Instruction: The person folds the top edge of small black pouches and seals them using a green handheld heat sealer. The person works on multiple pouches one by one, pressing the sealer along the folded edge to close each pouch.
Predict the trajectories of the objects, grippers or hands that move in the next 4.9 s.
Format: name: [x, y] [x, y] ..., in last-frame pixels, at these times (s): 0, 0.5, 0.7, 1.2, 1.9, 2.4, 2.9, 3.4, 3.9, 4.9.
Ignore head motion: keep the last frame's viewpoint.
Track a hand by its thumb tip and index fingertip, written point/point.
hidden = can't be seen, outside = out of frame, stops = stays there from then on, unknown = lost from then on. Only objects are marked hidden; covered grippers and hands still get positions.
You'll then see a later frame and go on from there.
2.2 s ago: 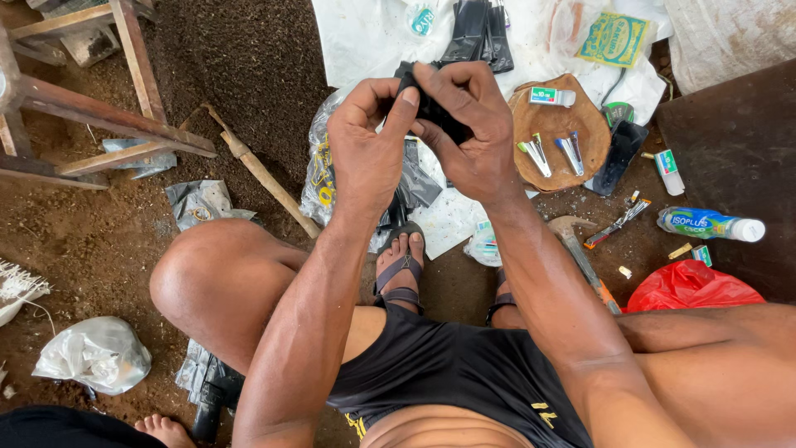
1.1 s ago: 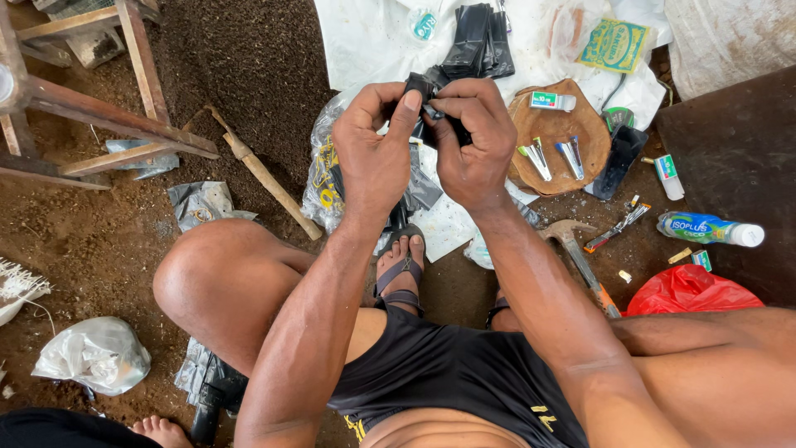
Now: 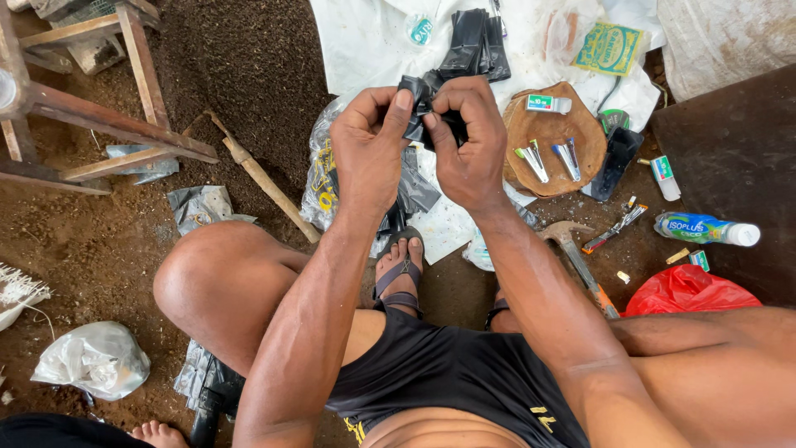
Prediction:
left hand: [405, 97]/[409, 102] [393, 93]/[401, 95] [401, 93]/[398, 88] [412, 101]/[403, 93] [402, 98]/[386, 81] [415, 106]/[403, 91] [405, 100]/[401, 84] [410, 99]/[400, 89] [422, 115]/[410, 91] [417, 106]/[396, 88]
right hand: [429, 115]/[440, 109] [450, 117]/[448, 80] [417, 126]/[425, 84] [428, 116]/[433, 110] [435, 116]/[422, 85] [427, 115]/[432, 109] [455, 118]/[456, 74] [424, 119]/[434, 114] [442, 101]/[438, 96] [425, 122]/[439, 120]

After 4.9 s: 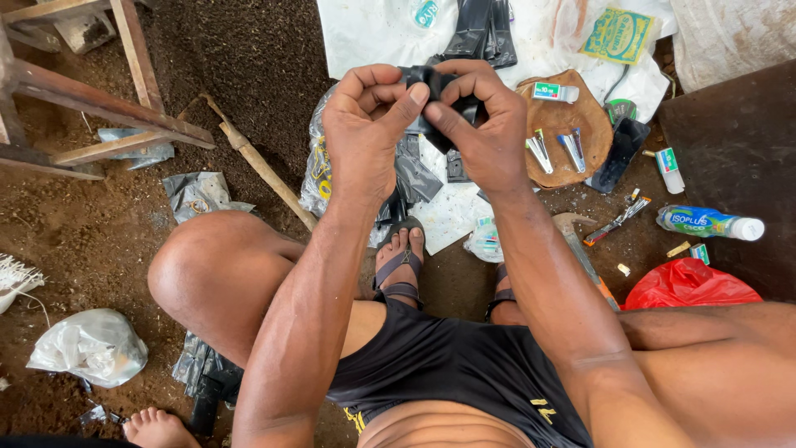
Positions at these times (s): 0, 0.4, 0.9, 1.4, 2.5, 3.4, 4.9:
left hand: [419, 92]/[398, 73] [431, 102]/[430, 87] [422, 93]/[418, 98] [415, 83]/[415, 88] [438, 100]/[423, 108] [424, 91]/[412, 97] [432, 100]/[426, 101]
right hand: [427, 108]/[442, 106] [436, 101]/[452, 108] [447, 86]/[441, 75] [455, 87]/[450, 84] [450, 84]/[448, 86] [430, 112]/[450, 98] [450, 91]/[462, 102]

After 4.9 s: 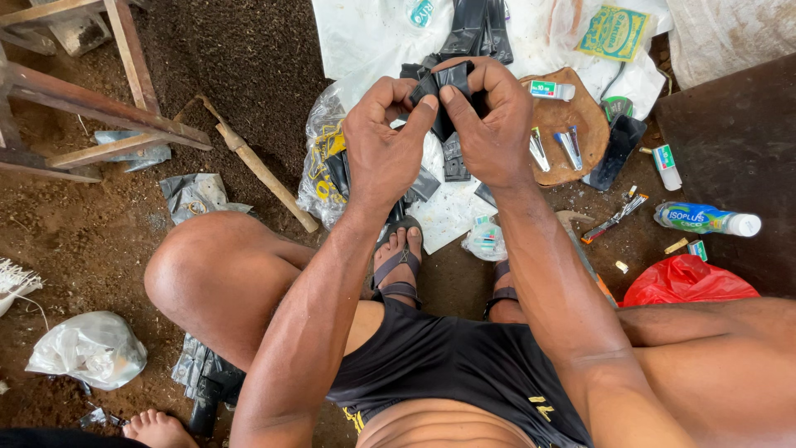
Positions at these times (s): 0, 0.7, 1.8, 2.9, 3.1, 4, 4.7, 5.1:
left hand: [430, 99]/[423, 101] [419, 94]/[418, 83] [431, 102]/[421, 109] [434, 102]/[434, 91] [432, 106]/[430, 104] [423, 97]/[416, 109] [432, 99]/[431, 92] [424, 98]/[421, 105]
right hand: [447, 90]/[460, 101] [465, 80]/[448, 77] [446, 85]/[458, 98] [438, 107]/[458, 99] [440, 90]/[451, 93] [431, 111]/[447, 103] [444, 87]/[452, 99] [446, 86]/[454, 91]

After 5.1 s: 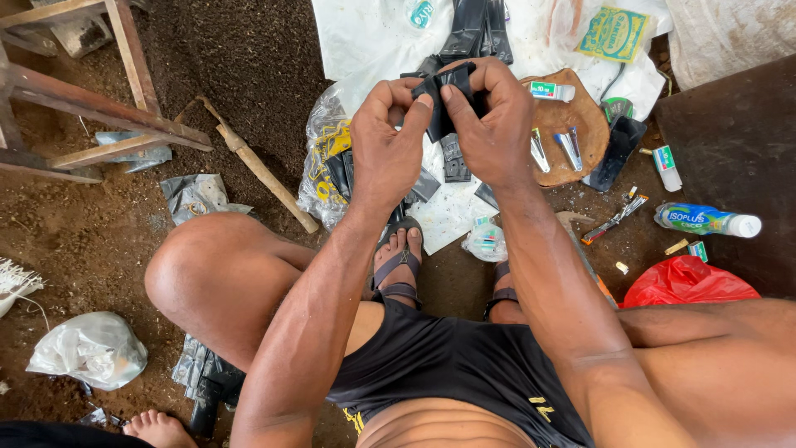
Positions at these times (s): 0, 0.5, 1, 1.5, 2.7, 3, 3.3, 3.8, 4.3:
left hand: [425, 99]/[421, 106] [413, 80]/[412, 85] [425, 91]/[422, 91] [434, 98]/[427, 97] [425, 98]/[420, 115] [425, 100]/[430, 109] [421, 97]/[428, 103] [431, 97]/[430, 98] [430, 107]/[428, 113]
right hand: [446, 87]/[454, 92] [437, 118]/[433, 76] [444, 110]/[443, 90] [431, 105]/[446, 95] [441, 112]/[452, 100] [448, 98]/[454, 98] [431, 113]/[448, 95] [443, 95]/[453, 99] [448, 98]/[462, 107]

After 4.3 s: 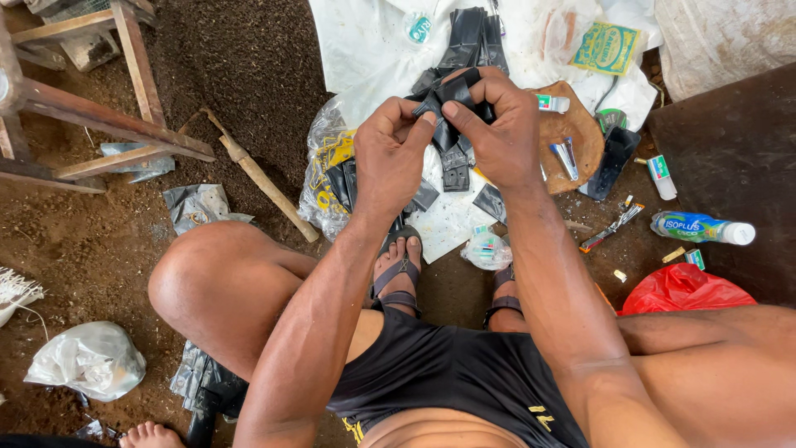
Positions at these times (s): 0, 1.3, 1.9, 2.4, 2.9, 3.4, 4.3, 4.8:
left hand: [430, 117]/[427, 123] [428, 105]/[421, 110] [428, 106]/[418, 114] [419, 117]/[406, 97] [429, 117]/[426, 103] [421, 111]/[424, 108] [429, 121]/[413, 132] [436, 123]/[427, 130]
right hand: [446, 108]/[461, 117] [443, 119]/[439, 93] [443, 122]/[446, 114] [468, 109]/[447, 100] [442, 117]/[451, 114] [441, 114]/[441, 107] [447, 108]/[454, 113] [446, 102]/[466, 114]

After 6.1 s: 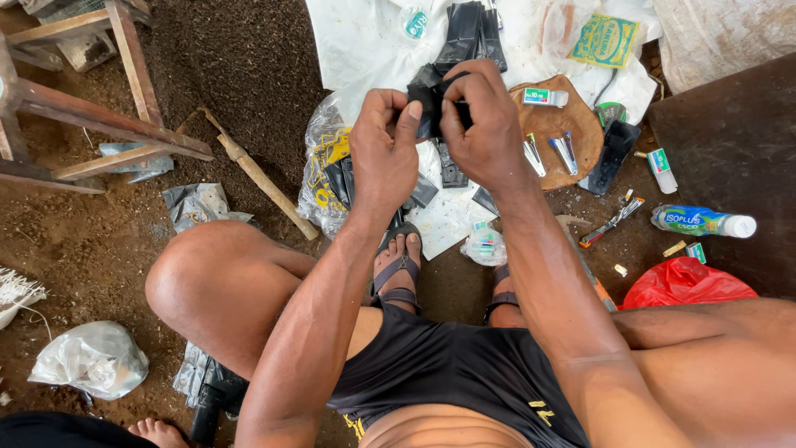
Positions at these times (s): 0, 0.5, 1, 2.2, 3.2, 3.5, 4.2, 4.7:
left hand: [417, 105]/[408, 106] [420, 112]/[399, 99] [421, 115]/[415, 98] [411, 107]/[401, 89] [425, 109]/[416, 106] [429, 105]/[421, 110] [406, 106]/[399, 95] [428, 116]/[413, 103]
right hand: [447, 103]/[453, 96] [418, 145]/[438, 116] [435, 115]/[440, 111] [429, 131]/[420, 92] [437, 115]/[443, 106] [435, 118]/[435, 106] [450, 112]/[444, 97] [422, 135]/[438, 119]

